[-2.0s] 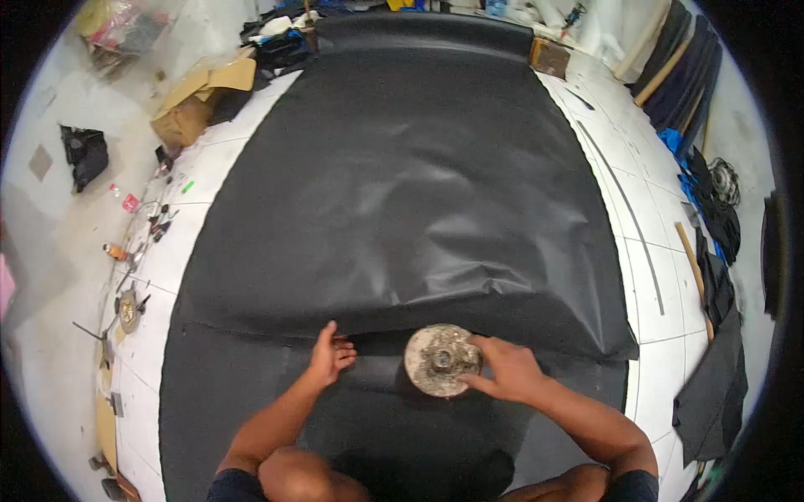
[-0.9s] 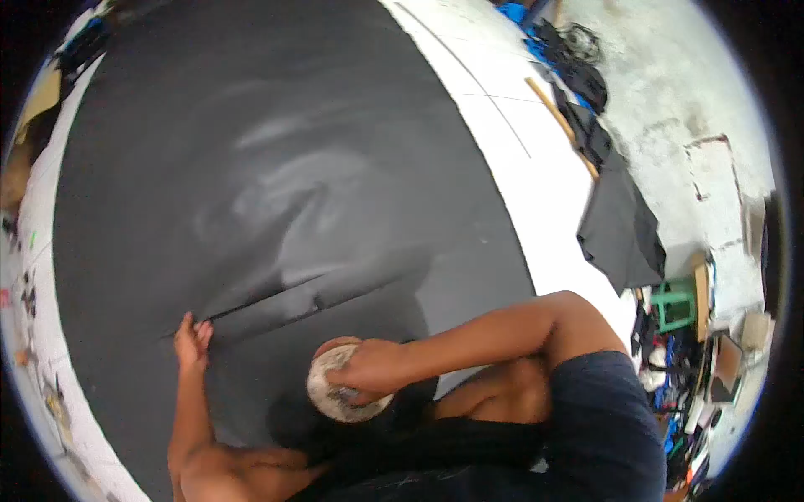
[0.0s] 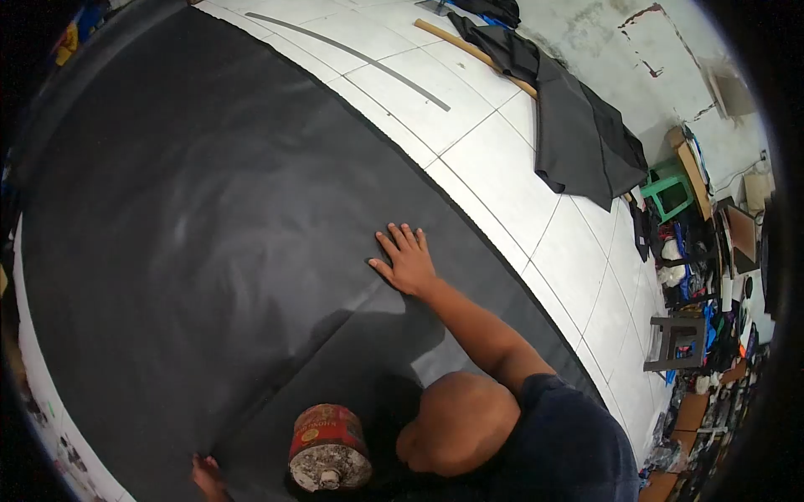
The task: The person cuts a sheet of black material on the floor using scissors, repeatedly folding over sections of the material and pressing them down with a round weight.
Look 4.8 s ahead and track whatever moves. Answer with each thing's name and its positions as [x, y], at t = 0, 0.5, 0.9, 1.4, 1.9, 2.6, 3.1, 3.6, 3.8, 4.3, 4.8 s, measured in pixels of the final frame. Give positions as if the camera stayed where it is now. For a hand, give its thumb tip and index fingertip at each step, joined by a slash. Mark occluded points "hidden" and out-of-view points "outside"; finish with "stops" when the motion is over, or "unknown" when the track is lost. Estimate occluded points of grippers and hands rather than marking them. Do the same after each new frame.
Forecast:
round red tin can weight: [329, 448] [329, 448] [329, 448] [329, 448] [329, 448] [329, 448] [330, 451] [278, 405] [251, 359] stops
black faux leather sheet: [207, 238] [209, 237] [213, 239] [183, 313] [149, 336] [125, 358] [160, 312] [166, 226] stops
left hand: [191, 453]/[199, 453] [194, 454]/[200, 454] [195, 457]/[201, 458] [192, 467]/[197, 465] [193, 464]/[199, 466] [196, 463]/[203, 469] [195, 462]/[181, 466] [202, 462]/[170, 459] [204, 461]/[172, 459] [196, 454]/[186, 450] unknown

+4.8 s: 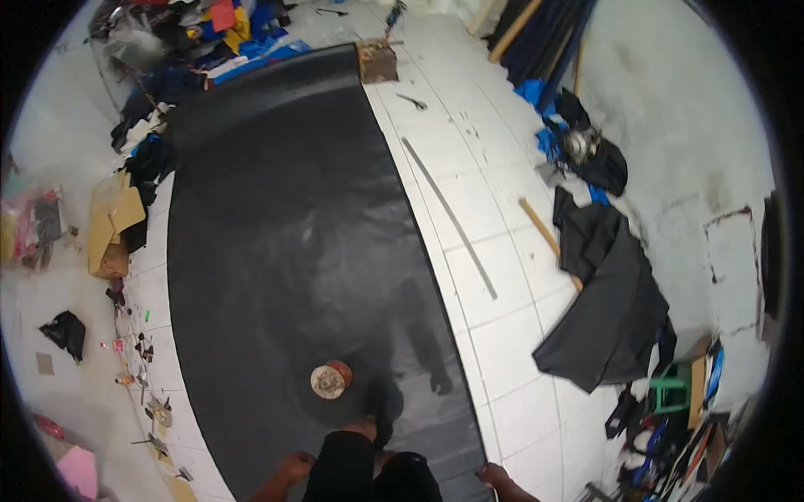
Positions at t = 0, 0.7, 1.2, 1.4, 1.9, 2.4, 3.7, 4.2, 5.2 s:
large black-handled scissors: [413, 102] [413, 102] [413, 102] [413, 102] [413, 102] [413, 102] [400, 127] [397, 128] [383, 135]
left hand: [316, 459]/[312, 462] [419, 227]/[408, 235] [429, 198]/[426, 211] [427, 147]/[423, 159] [445, 69]/[439, 76] unknown
right hand: [471, 471]/[481, 467] [538, 397]/[538, 401] [560, 144]/[562, 147] [510, 99]/[510, 102] [455, 47]/[451, 49] unknown

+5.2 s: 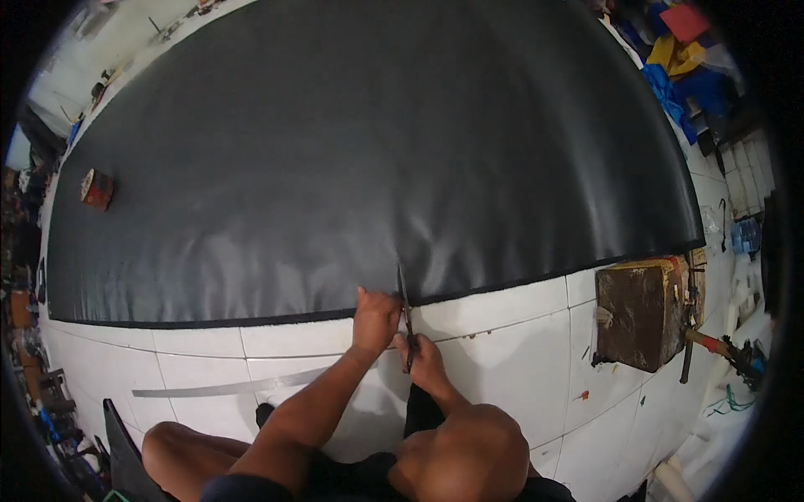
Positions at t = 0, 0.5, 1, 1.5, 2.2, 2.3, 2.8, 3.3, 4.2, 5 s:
large black-handled scissors: [406, 311] [403, 311] [399, 277] [391, 217] [389, 202] [389, 202] [383, 157] [381, 121] [374, 95] [372, 85]
left hand: [395, 309]/[397, 306] [396, 332]/[393, 303] [388, 335]/[390, 306] [387, 332]/[391, 303] [393, 335]/[392, 303] [393, 336]/[392, 304] [392, 335]/[393, 302] [393, 337]/[393, 303] [353, 144]/[338, 127] [356, 152]/[339, 136]
right hand: [399, 340]/[407, 352] [394, 332]/[403, 345] [391, 298]/[399, 316] [383, 235]/[393, 260] [381, 229]/[391, 250] [383, 226]/[392, 248] [375, 174]/[383, 196] [372, 128]/[380, 150] [364, 103]/[373, 124] [367, 102]/[373, 118]

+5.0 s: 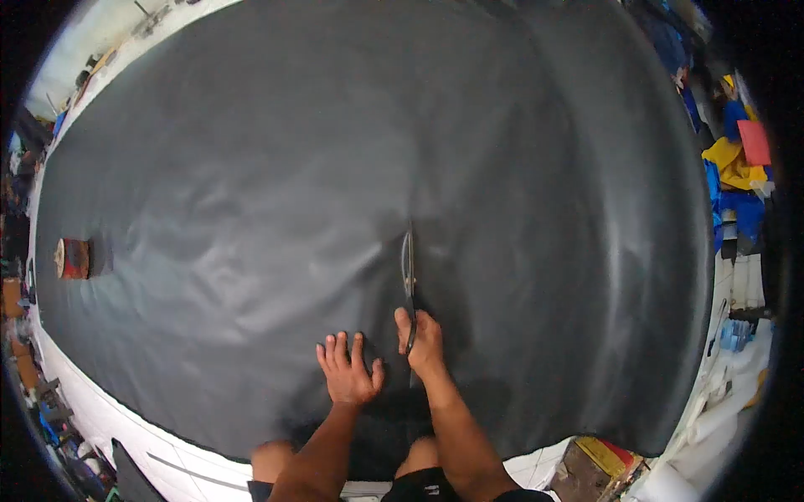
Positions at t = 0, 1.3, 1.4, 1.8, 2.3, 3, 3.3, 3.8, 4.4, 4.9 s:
large black-handled scissors: [410, 285] [408, 138] [407, 133] [408, 90] [405, 73] [398, 7] outside outside outside [522, 223]
left hand: [377, 361]/[357, 338] [376, 363]/[356, 338] [377, 363]/[357, 338] [377, 352]/[354, 331] [374, 116]/[353, 96] [370, 113]/[352, 93] [371, 117]/[352, 97] [372, 122]/[352, 102] unknown
right hand: [399, 310]/[403, 330] [396, 158]/[402, 186] [395, 150]/[402, 178] [392, 109]/[401, 135] [394, 115]/[403, 140] [390, 41]/[396, 63] [387, 10]/[393, 29] outside/[389, 7] outside [498, 239]/[526, 236]

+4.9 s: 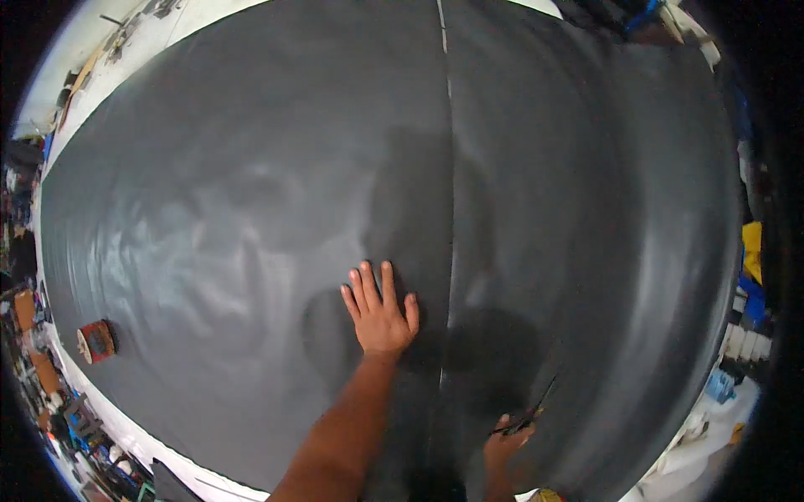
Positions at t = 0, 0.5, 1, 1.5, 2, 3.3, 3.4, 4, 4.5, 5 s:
large black-handled scissors: [530, 413] [516, 406] outside outside stops
left hand: [409, 295]/[385, 265] [401, 353]/[374, 321] outside outside outside unknown
right hand: [507, 413]/[533, 407] [491, 423]/[518, 423] outside outside outside unknown

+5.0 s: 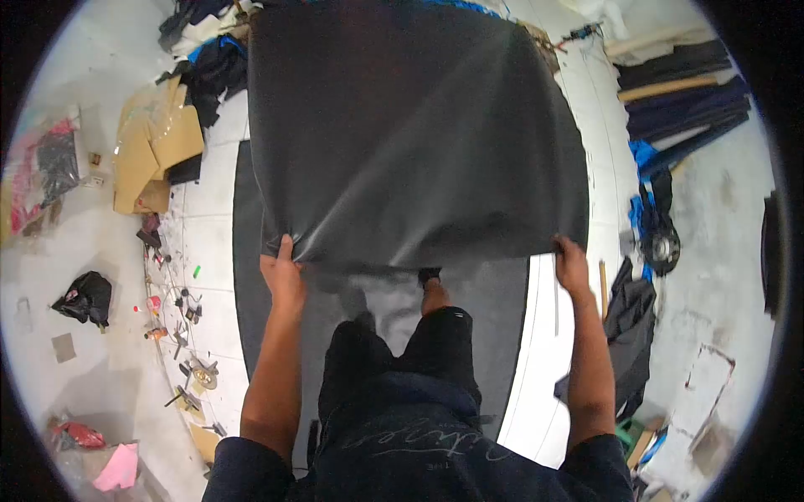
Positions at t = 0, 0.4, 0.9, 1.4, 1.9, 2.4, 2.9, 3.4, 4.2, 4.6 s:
round red tin can weight: [420, 383] [420, 383] [420, 383] [420, 383] [420, 383] [420, 383] [420, 383] [418, 383] [420, 396] [414, 415]
black faux leather roll with loose length: [408, 144] [386, 254] [457, 374] [461, 413] [428, 395] [425, 358] [427, 340] [390, 313] [387, 331] [417, 320]
left hand: [285, 237]/[283, 244] [285, 330]/[287, 331] [301, 417]/[293, 409] [317, 495]/[305, 486] [324, 500]/[319, 492] [342, 419]/[343, 415] [345, 382]/[347, 380] [333, 378]/[333, 374] [351, 377]/[353, 376] [350, 377]/[347, 374]
right hand: [559, 254]/[555, 237] [547, 326]/[544, 309] [553, 406]/[551, 395] [525, 477]/[525, 469] [506, 486]/[505, 478] [496, 412]/[496, 403] [485, 387]/[485, 382] [426, 406]/[428, 396] [417, 418]/[420, 411] [415, 431]/[415, 423]

